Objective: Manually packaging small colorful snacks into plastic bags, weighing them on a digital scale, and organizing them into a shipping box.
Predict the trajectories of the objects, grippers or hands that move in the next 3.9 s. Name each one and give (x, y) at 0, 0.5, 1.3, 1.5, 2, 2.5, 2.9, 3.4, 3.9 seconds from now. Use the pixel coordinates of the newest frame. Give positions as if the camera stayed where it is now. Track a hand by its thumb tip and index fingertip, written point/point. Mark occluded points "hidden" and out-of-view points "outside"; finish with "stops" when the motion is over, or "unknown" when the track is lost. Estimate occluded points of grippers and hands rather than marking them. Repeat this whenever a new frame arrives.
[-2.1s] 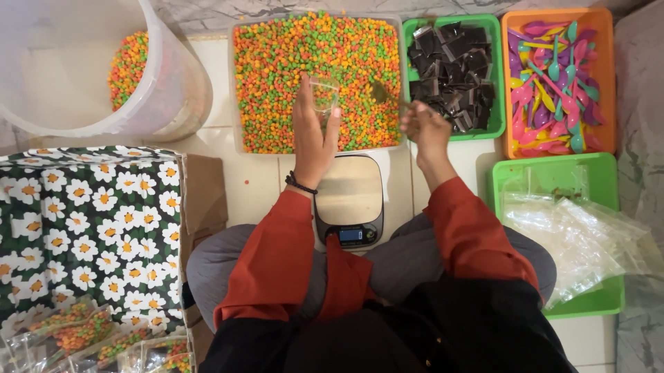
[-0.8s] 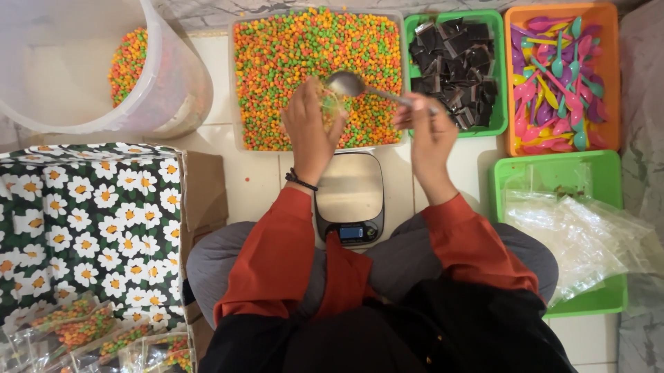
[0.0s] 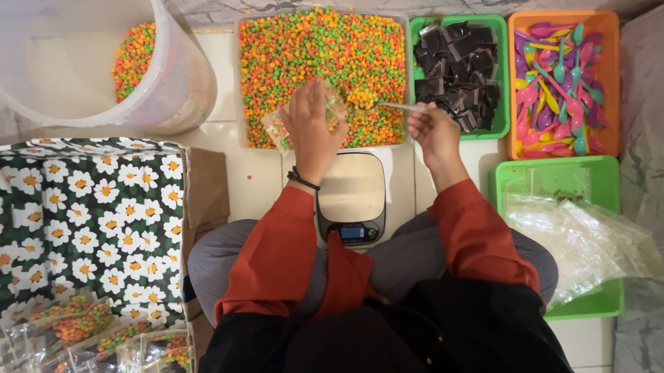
metal spoon: (392, 105) (382, 103) (398, 102) (390, 110) (405, 90) (405, 93) (390, 122) (381, 142) (381, 142)
clear bag of colorful snacks: (302, 117) (311, 126) (324, 112) (321, 109) (311, 117) (327, 107) (323, 159) (348, 202) (364, 187)
left hand: (340, 118)/(322, 79) (348, 124)/(329, 85) (311, 104)/(313, 69) (320, 101)/(306, 70) (347, 115)/(332, 79) (343, 112)/(313, 68) (299, 145)/(308, 100) (350, 196)/(365, 166) (356, 197)/(359, 182)
right hand: (433, 104)/(421, 103) (426, 98)/(413, 97) (424, 103)/(417, 99) (421, 107)/(412, 107) (451, 92)/(436, 89) (452, 99)/(439, 96) (414, 131)/(418, 125) (354, 202)/(361, 197) (366, 199)/(373, 199)

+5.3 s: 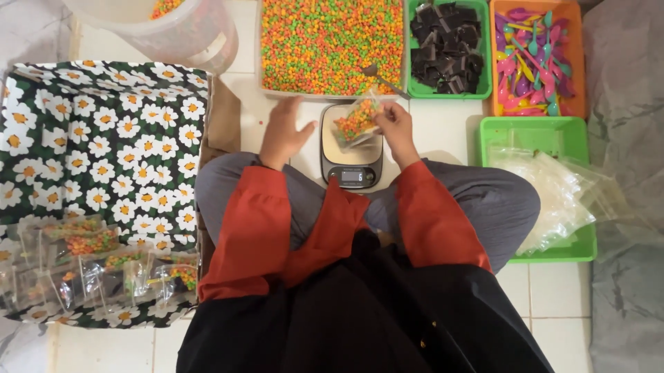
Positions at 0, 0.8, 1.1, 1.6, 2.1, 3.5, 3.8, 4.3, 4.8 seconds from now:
clear bag of colorful snacks: (356, 122) (368, 108) (365, 94) (352, 112) (363, 132) (360, 130) (361, 130) (371, 114) (380, 87)
left hand: (317, 124)/(301, 97) (318, 117)/(304, 94) (321, 120)/(307, 98) (356, 147)/(334, 95) (341, 140)/(305, 92) (331, 137)/(301, 102) (332, 139)/(305, 104) (369, 146)/(361, 92) (385, 130)/(369, 83)
right hand: (374, 114)/(377, 108) (377, 88)/(375, 85) (372, 88)/(378, 75) (359, 113)/(367, 93) (387, 125)/(389, 121) (395, 127)/(400, 133) (385, 131)/(389, 131) (371, 129)/(368, 121) (441, 84)/(445, 85)

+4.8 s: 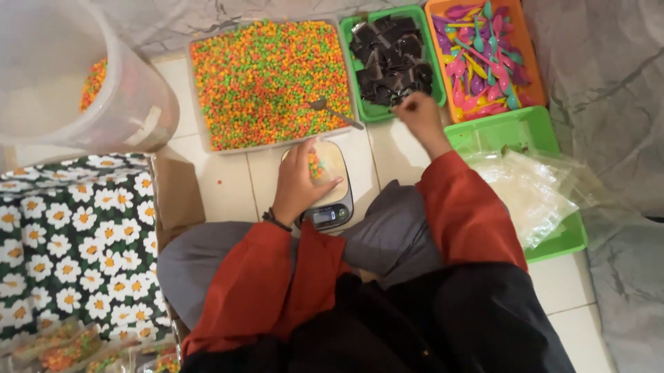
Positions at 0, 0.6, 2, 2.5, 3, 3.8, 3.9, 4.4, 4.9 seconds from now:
clear bag of colorful snacks: (316, 166) (318, 137) (304, 180) (303, 192) (293, 205) (288, 209) (287, 210) (301, 212) (321, 216)
small dark chocolate sachet: hidden hidden (358, 149) (336, 167) (320, 175) (309, 181) (310, 179) (328, 183) (337, 193)
left hand: (343, 181)/(316, 137) (337, 162)/(307, 126) (341, 179)/(314, 142) (345, 187)/(319, 145) (343, 190)/(314, 147) (327, 183)/(303, 149) (326, 183)/(303, 148) (343, 194)/(317, 153) (333, 180)/(330, 176)
right hand: (394, 111)/(399, 111) (416, 99)/(422, 86) (361, 147)/(357, 133) (347, 168)/(339, 139) (327, 171)/(316, 141) (307, 192)/(304, 153) (311, 191)/(308, 151) (341, 179)/(334, 142) (341, 184)/(346, 158)

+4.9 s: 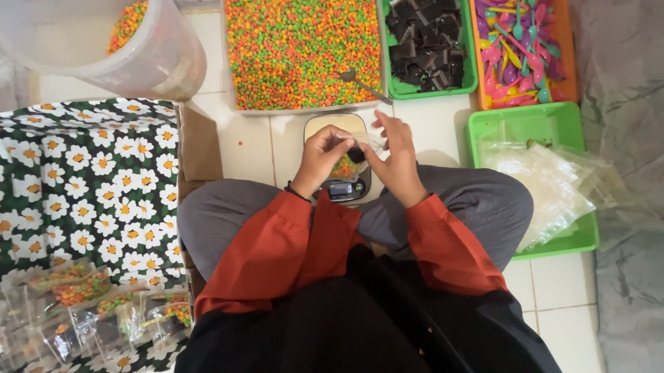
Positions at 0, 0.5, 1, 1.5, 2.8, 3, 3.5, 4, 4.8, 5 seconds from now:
clear bag of colorful snacks: (347, 164) (345, 168) (346, 169) (345, 170) (348, 166) (352, 158) (355, 144) stops
left hand: (352, 143)/(350, 139) (355, 143)/(353, 138) (354, 144)/(353, 140) (354, 145)/(353, 141) (341, 131)/(350, 134) (362, 148)/(341, 115) (371, 160)/(348, 110) stops
right hand: (362, 145)/(371, 118) (360, 144)/(361, 142) (359, 143)/(361, 144) (358, 144)/(360, 147) (366, 142)/(367, 138) (370, 138)/(370, 137) (372, 132)/(367, 135) (374, 133)/(365, 135) (365, 143)/(365, 136) (365, 143)/(365, 140)

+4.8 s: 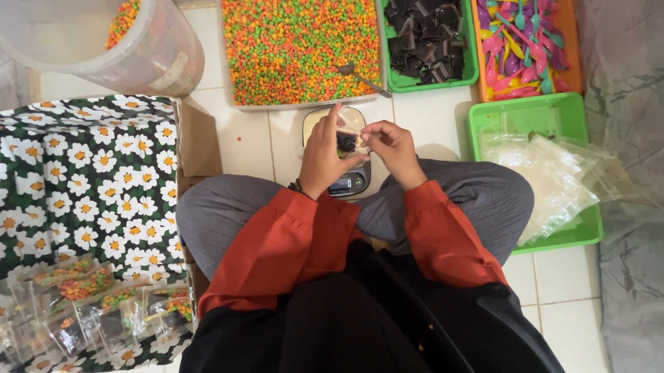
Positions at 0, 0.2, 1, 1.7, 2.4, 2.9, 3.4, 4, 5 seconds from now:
clear bag of colorful snacks: (349, 141) (348, 142) (338, 148) (71, 260) (24, 294) (13, 300) (45, 283) (59, 274) (59, 274)
small dark chocolate sachet: (347, 142) (347, 143) (343, 141) (68, 250) (26, 279) (20, 286) (51, 273) (44, 277) (44, 277)
left hand: (370, 158)/(340, 103) (369, 159)/(341, 105) (337, 128)/(336, 124) (34, 292)/(31, 279) (16, 300)/outside outside (88, 242)/(73, 236) (134, 188)/(114, 170) (317, 180)/(313, 165)
right hand: (362, 138)/(362, 131) (362, 138)/(362, 135) (366, 133)/(366, 125) (366, 133)/(364, 126) (369, 123)/(367, 117) (369, 119)/(369, 115) (368, 123)/(368, 117) (378, 118)/(378, 112) (535, 228)/(538, 233)

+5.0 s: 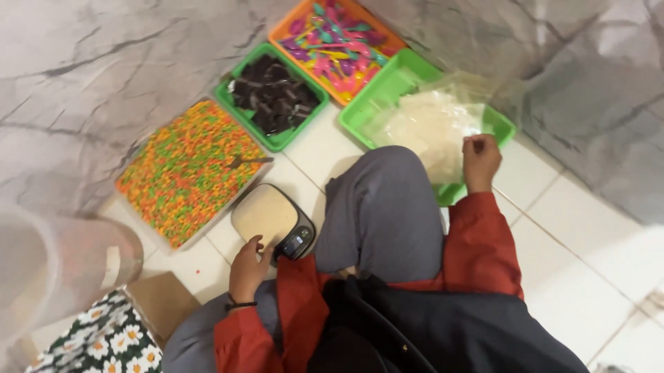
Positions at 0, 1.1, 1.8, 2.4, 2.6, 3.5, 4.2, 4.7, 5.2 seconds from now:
empty clear plastic bag: (451, 133) (436, 125) (231, 204) (219, 211) (223, 207) (244, 212) (243, 207) (245, 214) (233, 226)
left hand: (270, 248)/(260, 238) (259, 246)/(251, 235) (211, 226)/(212, 224) (248, 222)/(244, 223) (249, 216)/(246, 221) (256, 225)/(216, 205) (225, 224)/(223, 225) (269, 223)/(224, 197) (247, 217)/(206, 201)
right hand: (465, 140)/(469, 142) (454, 123)/(456, 117) (243, 169)/(234, 147) (243, 215)/(234, 211) (256, 203)/(240, 200) (272, 189)/(255, 188) (271, 181)/(253, 176) (267, 201)/(250, 198) (298, 126)/(282, 122)

